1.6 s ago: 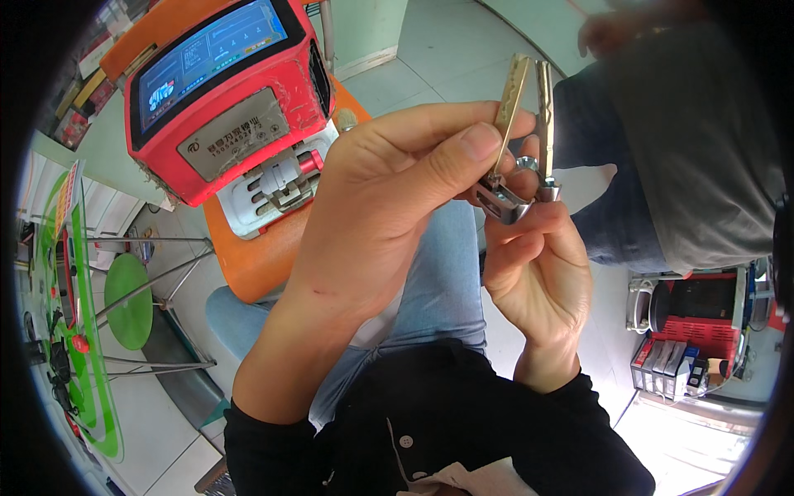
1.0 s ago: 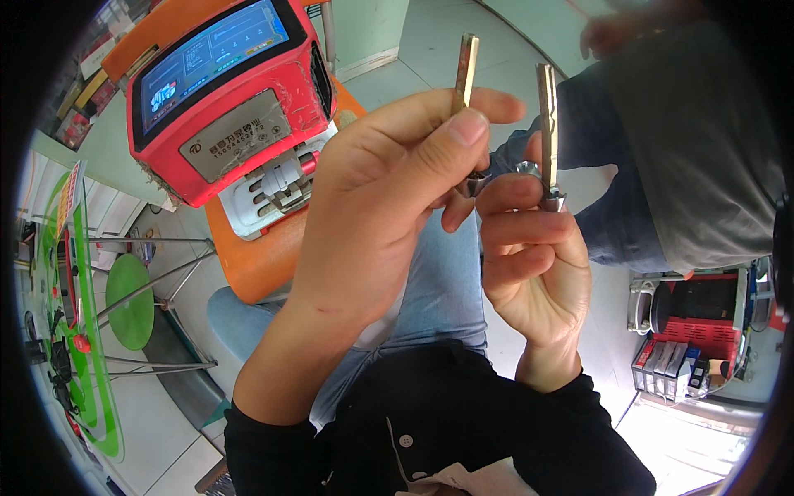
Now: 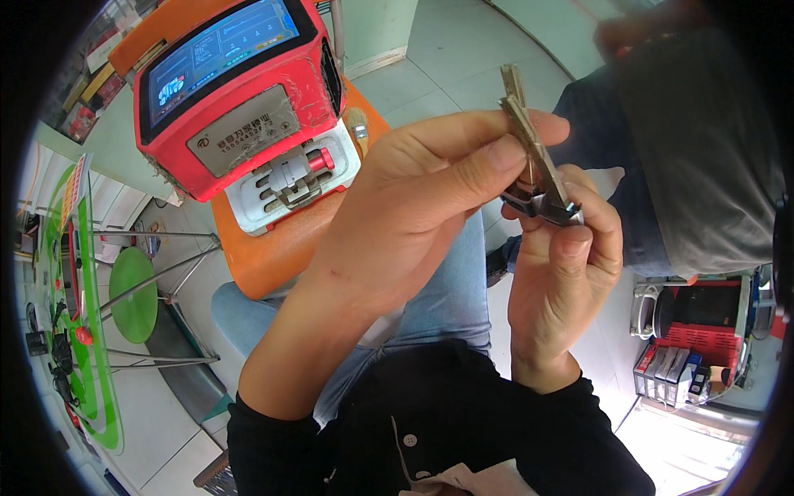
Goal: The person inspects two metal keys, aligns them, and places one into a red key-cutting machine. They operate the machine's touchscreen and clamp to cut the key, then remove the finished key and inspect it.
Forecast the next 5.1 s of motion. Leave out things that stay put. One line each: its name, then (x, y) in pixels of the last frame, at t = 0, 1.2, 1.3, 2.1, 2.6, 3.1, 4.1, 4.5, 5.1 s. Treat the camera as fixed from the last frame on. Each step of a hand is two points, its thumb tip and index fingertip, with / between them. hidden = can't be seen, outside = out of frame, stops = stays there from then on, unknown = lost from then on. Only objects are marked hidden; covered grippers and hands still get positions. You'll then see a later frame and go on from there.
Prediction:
metal key with chrome head: (516, 99) (549, 137) (549, 137) (549, 137) (555, 136) (564, 107) (574, 33) (575, 42) (584, 52)
metal key with chrome head: (543, 164) (567, 143) (567, 143) (566, 142) (569, 142) (577, 114) (581, 47) (581, 52) (593, 63)
left hand: (506, 146)/(545, 123) (532, 137)/(567, 128) (535, 140)/(570, 132) (541, 141)/(564, 128) (546, 146)/(566, 129) (555, 128)/(555, 100) (579, 39)/(572, 46) (581, 53)/(572, 55) (582, 72)/(574, 64)
right hand: (574, 247)/(561, 183) (555, 226)/(560, 179) (555, 225)/(560, 179) (537, 215)/(560, 179) (540, 214)/(563, 173) (536, 178)/(563, 145) (557, 100)/(576, 71) (557, 107)/(580, 75) (561, 122)/(583, 86)

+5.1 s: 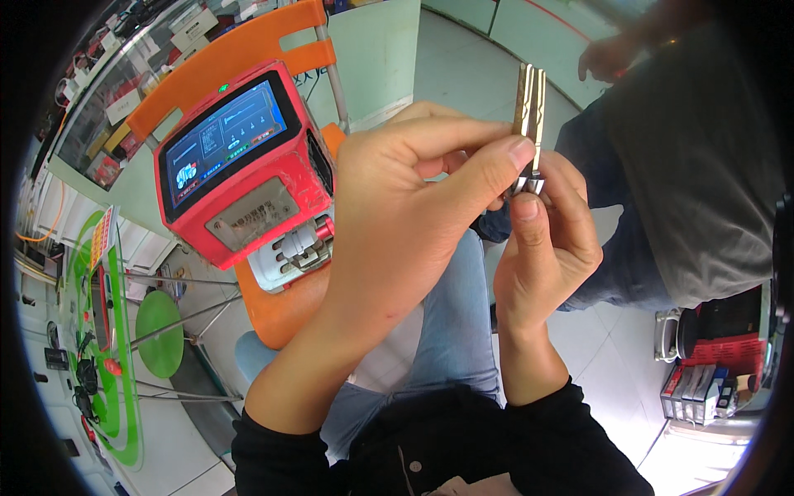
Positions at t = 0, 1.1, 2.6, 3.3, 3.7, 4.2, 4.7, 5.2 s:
metal key with chrome head: (521, 126) (531, 136) (547, 153) (548, 151) (539, 171) (281, 299) (276, 302) (276, 302)
metal key with chrome head: (537, 131) (548, 139) (564, 158) (565, 156) (566, 165) (419, 283) (353, 280) (309, 303)
left hand: (515, 153)/(515, 139) (524, 167)/(524, 151) (532, 186)/(531, 167) (532, 182)/(535, 165) (504, 223)/(500, 207) (285, 308)/(282, 303) (238, 347)/(231, 338) (116, 335)/(117, 332)
right hand: (506, 202)/(529, 159) (512, 212)/(535, 171) (518, 243)/(549, 194) (517, 241)/(549, 191) (520, 244)/(534, 204) (432, 312)/(426, 296) (372, 299)/(364, 282) (329, 326)/(318, 309)

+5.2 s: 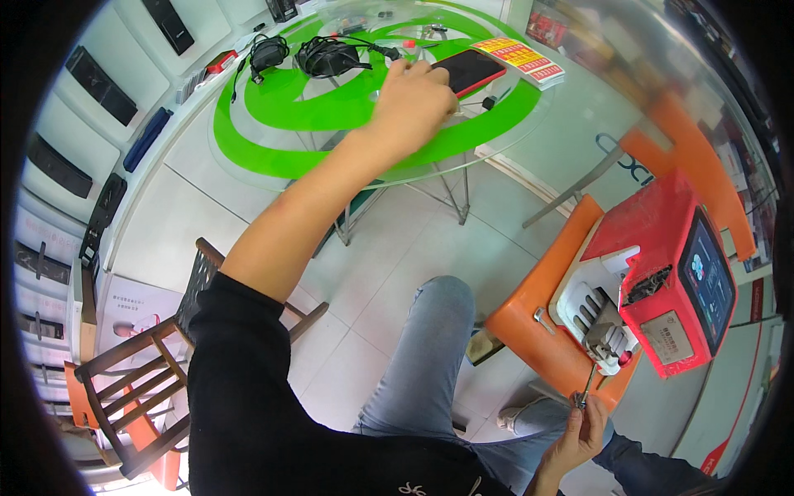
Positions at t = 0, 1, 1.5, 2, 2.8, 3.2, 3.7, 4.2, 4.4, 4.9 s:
metal key with chrome head: (587, 386) (621, 404) (713, 430) (708, 464) (700, 475) (698, 478) stops
thin brass key blade: hidden hidden (725, 410) (718, 450) (708, 466) (707, 467) stops
left hand: (439, 113)/(444, 114) (476, 119)/(467, 114) (729, 407)/(734, 391) (721, 442)/(723, 443) (719, 453)/(714, 457) (717, 457)/(715, 457) (716, 459)/(712, 460) stops
right hand: (573, 411)/(586, 397) (603, 425)/(620, 411) (679, 446)/(703, 444) (675, 479)/(694, 476) (672, 492)/(687, 485) (669, 495)/(686, 490) outside/(683, 488) (667, 493)/(684, 487) outside/(685, 488) outside/(685, 487)

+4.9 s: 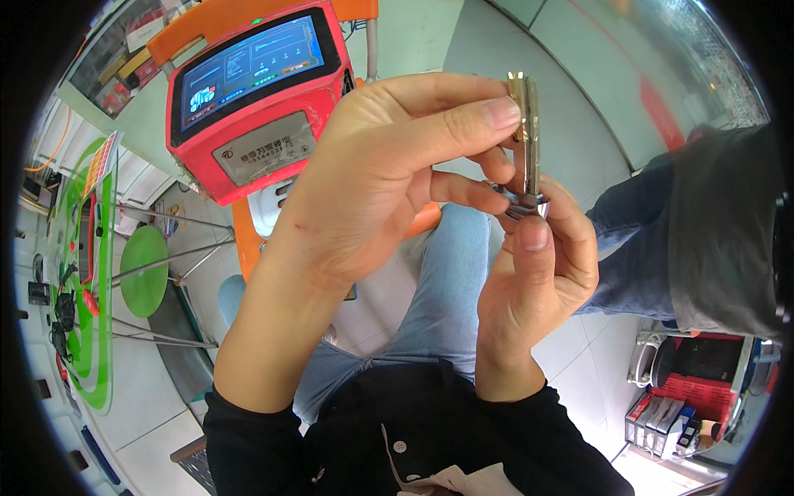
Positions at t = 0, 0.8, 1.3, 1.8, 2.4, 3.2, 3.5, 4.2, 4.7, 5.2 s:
metal key with chrome head: (533, 149) (540, 151) (541, 153) (541, 162) (595, 157) (646, 169) (643, 169) (632, 158) stops
thin brass key blade: (519, 124) (528, 136) (530, 133) (532, 124) (602, 128) (642, 160) (638, 161) (627, 151) stops
left hand: (494, 93)/(526, 99) (511, 100)/(533, 102) (516, 92)/(533, 116) (528, 104)/(534, 124) (611, 118)/(593, 125) (627, 151)/(639, 130) (619, 154)/(632, 132) (594, 137)/(614, 110) (603, 145)/(617, 116) (604, 145)/(619, 118)
right hand: (536, 230)/(535, 178) (510, 225)/(540, 187) (515, 230)/(539, 188) (496, 228)/(545, 191) (570, 183)/(605, 173) (658, 188)/(666, 172) (658, 188)/(664, 170) (642, 180)/(650, 158) (641, 181)/(645, 154) (635, 180)/(646, 156)

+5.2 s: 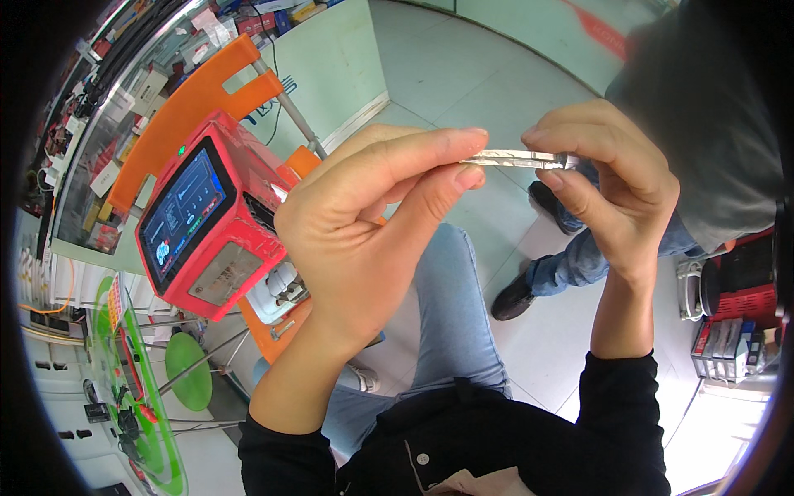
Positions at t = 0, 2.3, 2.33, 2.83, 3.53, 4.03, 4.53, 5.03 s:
metal key with chrome head: (524, 157) (528, 155) (528, 152) (538, 189) (557, 168) (560, 168) (568, 120) outside
thin brass key blade: (504, 162) (509, 156) (509, 152) (519, 186) (533, 168) (537, 167) (547, 121) outside
left hand: (457, 175)/(461, 131) (462, 165)/(462, 125) (461, 160)/(460, 126) (472, 162)/(484, 158) (492, 162)/(499, 132) (493, 160)/(503, 136) (486, 105)/(510, 105) (440, 261)/(457, 250)
right hand: (541, 178)/(540, 142) (563, 184)/(558, 144) (566, 182)/(562, 141) (560, 179)/(567, 185) (572, 183)/(583, 134) (575, 180)/(589, 135) (584, 131)/(592, 96) outside

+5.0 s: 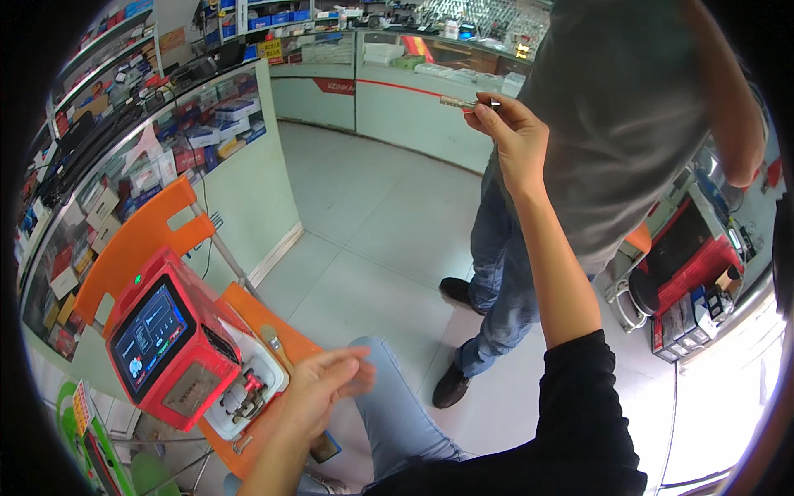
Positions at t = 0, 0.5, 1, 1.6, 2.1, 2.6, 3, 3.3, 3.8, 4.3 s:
metal key with chrome head: (466, 105) (397, 240) (324, 417) (246, 403) (252, 415) (258, 428) (262, 435) stops
thin brass key blade: (457, 103) (385, 242) (318, 434) hidden hidden (249, 454) (250, 461) stops
left hand: (353, 361)/(366, 352) (348, 370)/(332, 328) (307, 436)/(314, 433) (259, 452)/(268, 445) (254, 426)/(260, 423) (254, 446)/(255, 439) (264, 456)/(254, 445) (267, 459)/(256, 448) (258, 465)/(258, 453) (259, 465)/(255, 453)
right hand: (479, 107)/(477, 96) (417, 241)/(409, 230) (341, 433)/(334, 418) (260, 413)/(250, 409) (270, 427)/(255, 419) (283, 442)/(269, 431) (283, 453)/(272, 446) (286, 458)/(280, 456) stops

